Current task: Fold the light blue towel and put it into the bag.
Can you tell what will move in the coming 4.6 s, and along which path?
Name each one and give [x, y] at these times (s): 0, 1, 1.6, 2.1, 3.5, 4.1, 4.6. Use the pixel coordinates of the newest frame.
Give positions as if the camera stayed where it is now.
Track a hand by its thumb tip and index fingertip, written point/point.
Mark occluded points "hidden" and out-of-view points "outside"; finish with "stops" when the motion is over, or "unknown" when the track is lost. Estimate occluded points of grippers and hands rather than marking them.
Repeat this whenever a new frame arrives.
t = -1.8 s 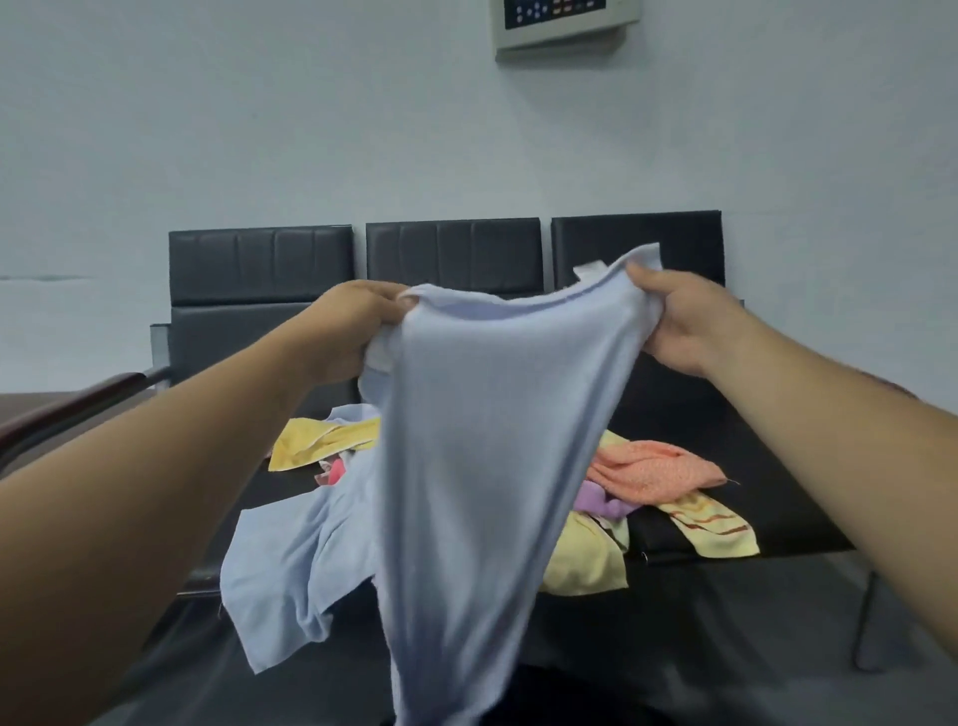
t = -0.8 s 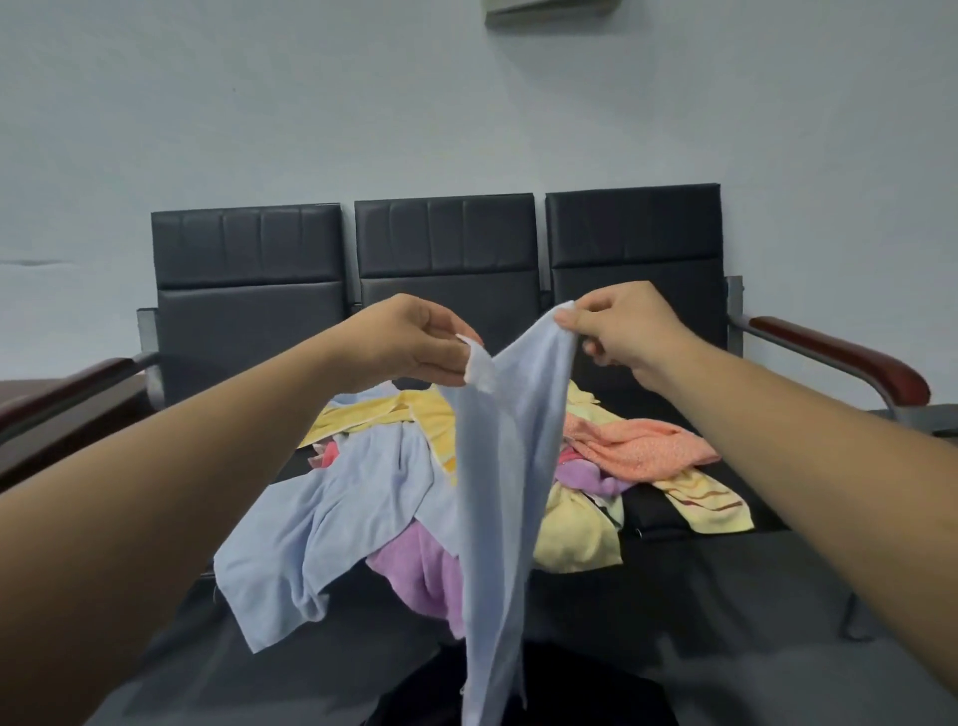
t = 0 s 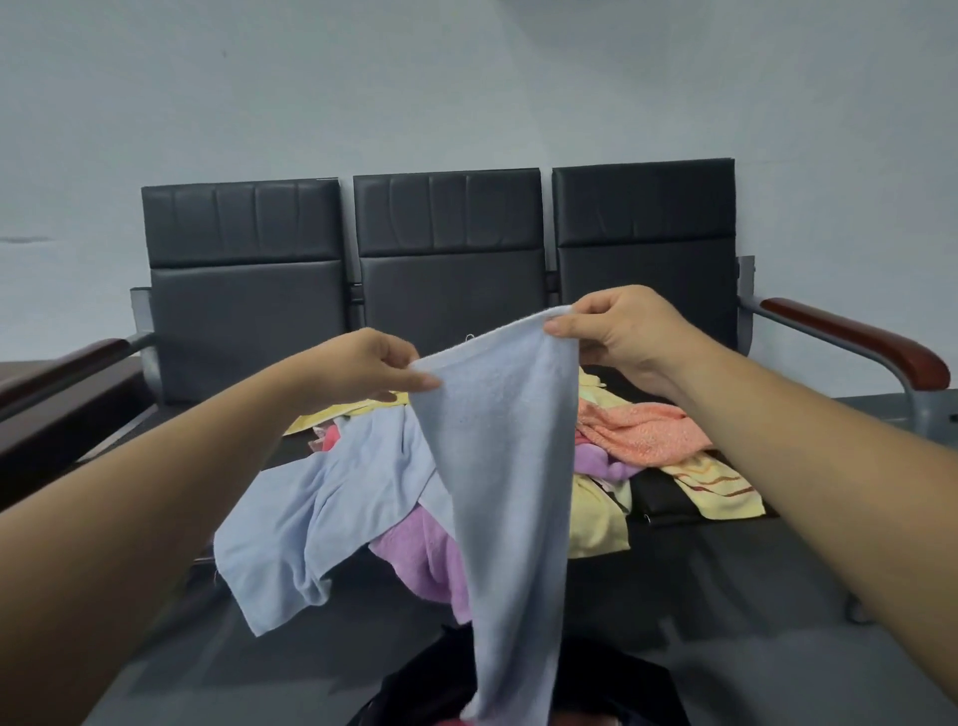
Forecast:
light blue towel: [516, 494] [519, 472] [473, 525] [510, 504] [493, 506] [492, 487] [496, 501]
left hand: [442, 382]/[421, 395] [479, 450]/[487, 450] [430, 400]/[467, 402] [490, 505]/[490, 503] [438, 446]/[447, 447] [426, 416]/[438, 414] [425, 421]/[432, 429]
right hand: [546, 332]/[553, 331] [537, 276]/[533, 278] [507, 467]/[491, 462] [517, 409]/[509, 409] [529, 417]/[520, 406] [536, 410]/[530, 404] [536, 415]/[530, 407]

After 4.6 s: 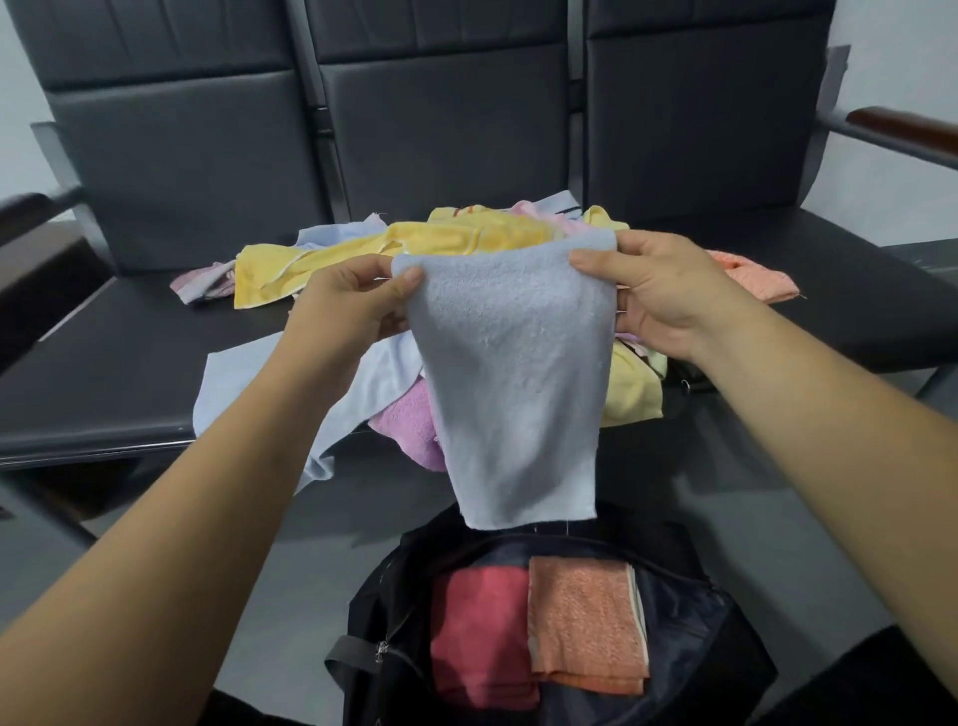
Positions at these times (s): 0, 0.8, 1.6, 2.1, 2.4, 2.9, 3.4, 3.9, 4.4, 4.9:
light blue towel: [519, 374] [507, 356] [511, 362] [517, 385] [500, 360] [502, 372] [518, 388] [511, 347] [536, 454] [570, 598]
left hand: [420, 272]/[431, 282] [423, 260]/[425, 246] [446, 268]/[480, 273] [440, 317]/[454, 307] [438, 291]/[449, 307] [435, 312]/[448, 297] [452, 316]/[449, 304] [439, 294]/[441, 292] [478, 380]/[478, 363] [521, 569]/[523, 543]
right hand: [574, 260]/[564, 249] [559, 252]/[557, 231] [541, 291]/[525, 276] [561, 295]/[559, 258] [564, 294]/[558, 269] [557, 312]/[556, 300] [557, 299]/[554, 288] [582, 281]/[579, 266] [576, 416]/[559, 402] [604, 582]/[599, 576]

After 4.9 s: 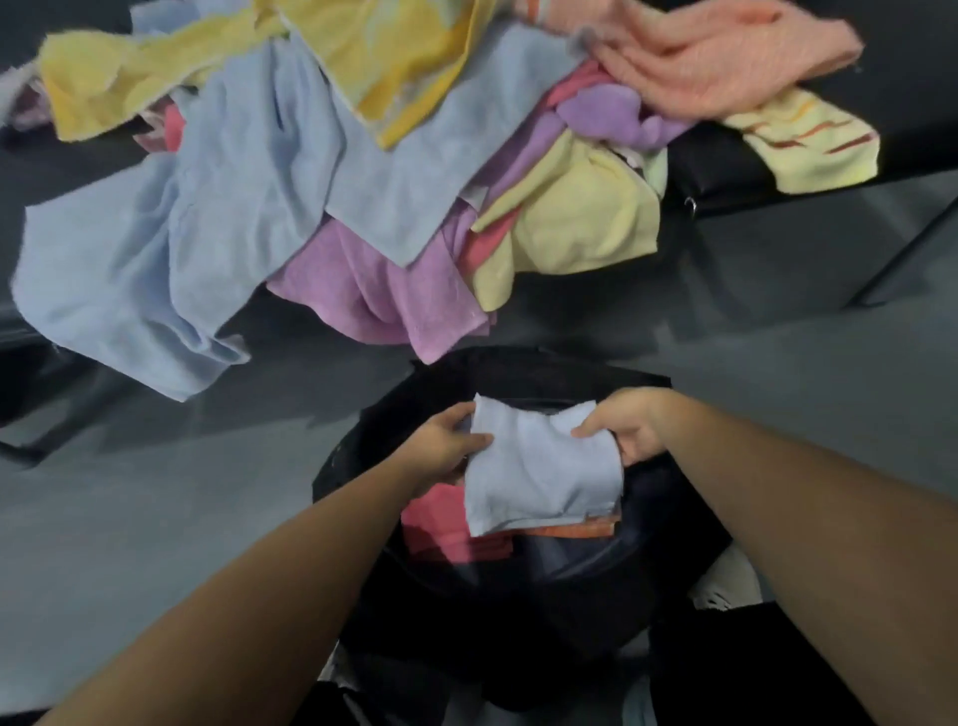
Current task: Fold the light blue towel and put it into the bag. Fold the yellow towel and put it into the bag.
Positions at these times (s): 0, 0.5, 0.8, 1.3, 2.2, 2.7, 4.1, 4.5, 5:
light blue towel: [542, 467] [552, 471] [556, 475] [560, 460] stops
yellow towel with patterned border: [337, 45] [337, 45] [337, 45] [337, 45] outside outside [384, 3] [519, 116] [422, 177]
left hand: [487, 441]/[489, 413] [513, 469]/[493, 463] [518, 479]/[505, 487] [455, 268]/[458, 283] outside unknown
right hand: [579, 445]/[573, 439] [584, 453]/[606, 447] [605, 454]/[609, 457] [503, 249]/[502, 257] outside outside unknown

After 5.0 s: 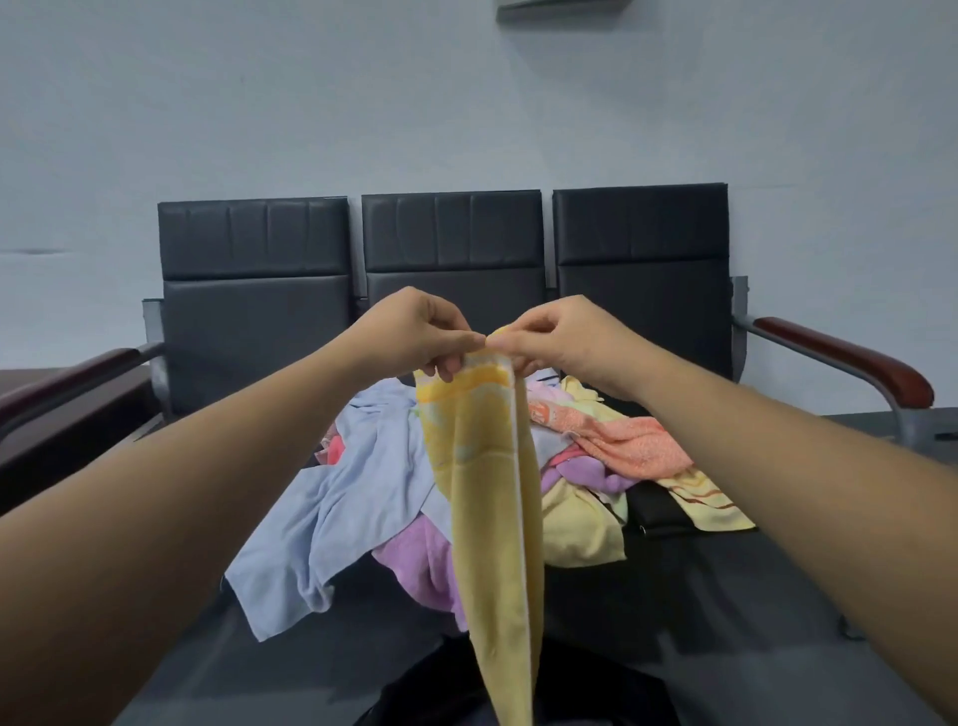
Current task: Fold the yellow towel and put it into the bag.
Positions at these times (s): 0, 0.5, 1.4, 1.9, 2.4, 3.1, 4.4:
yellow towel with patterned border: [491, 516] [536, 514] [514, 488] [478, 550] [522, 501] [512, 507] [513, 495]
left hand: [484, 337]/[468, 357] [461, 396]/[440, 407] [487, 413]/[505, 405] [452, 392]/[473, 403] [483, 458]/[488, 456] [446, 421]/[465, 420] [445, 431]/[449, 415]
right hand: [491, 344]/[496, 353] [542, 309]/[539, 318] [569, 305]/[554, 319] [528, 432]/[514, 420] [551, 407]/[535, 409] [554, 403]/[536, 407] [568, 415]/[556, 409]

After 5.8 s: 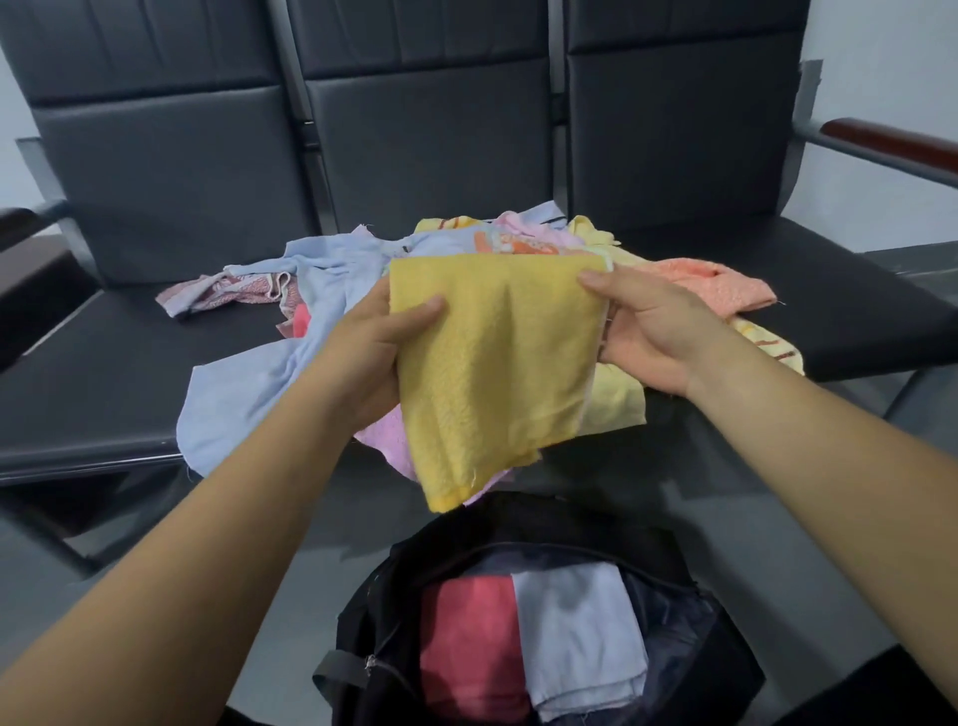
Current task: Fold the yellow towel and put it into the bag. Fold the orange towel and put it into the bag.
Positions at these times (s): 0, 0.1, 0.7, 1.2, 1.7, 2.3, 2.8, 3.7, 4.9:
yellow towel with patterned border: [494, 367] [515, 371] [514, 331] [516, 405] [520, 587] [469, 629] [450, 602] stops
orange towel with leaf border: [707, 284] [707, 284] [707, 284] [707, 284] [707, 284] [707, 284] [707, 284] [612, 273] [513, 355]
left hand: [438, 298]/[450, 279] [447, 321]/[458, 313] [435, 291]/[436, 289] [456, 370]/[442, 321] [474, 576]/[476, 533] [420, 624]/[423, 592] [453, 519]/[455, 521] [457, 348]/[425, 315] outside/[429, 64]
right hand: [574, 280]/[554, 270] [583, 273]/[568, 263] [585, 265]/[578, 254] [550, 347]/[564, 310] [544, 563]/[552, 539] [503, 629]/[515, 611] [513, 502]/[510, 510] [534, 266]/[525, 252] [450, 50]/[448, 63]

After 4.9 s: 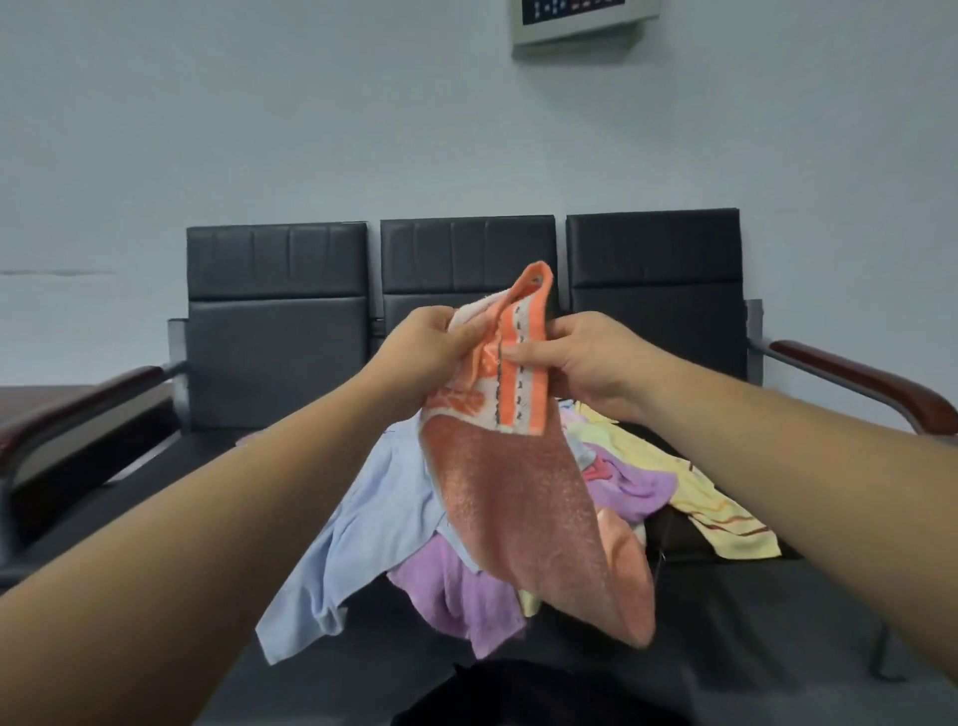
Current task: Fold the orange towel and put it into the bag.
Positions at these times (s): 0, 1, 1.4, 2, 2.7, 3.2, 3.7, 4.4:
orange towel with leaf border: [531, 494] [499, 578] [505, 585] [501, 586] [526, 570] [519, 519] [538, 525] [520, 590]
left hand: [497, 314]/[490, 347] [424, 420]/[406, 438] [432, 434]/[442, 429] [507, 421]/[500, 437] [465, 423]/[449, 426] [467, 354]/[460, 341] [509, 468]/[520, 458] [481, 438]/[511, 451]
right hand: [503, 350]/[500, 349] [602, 429]/[604, 412] [615, 416]/[625, 419] [503, 432]/[514, 443] [568, 408]/[570, 412] [581, 348]/[592, 343] [573, 350]/[566, 352] [540, 505]/[524, 500]

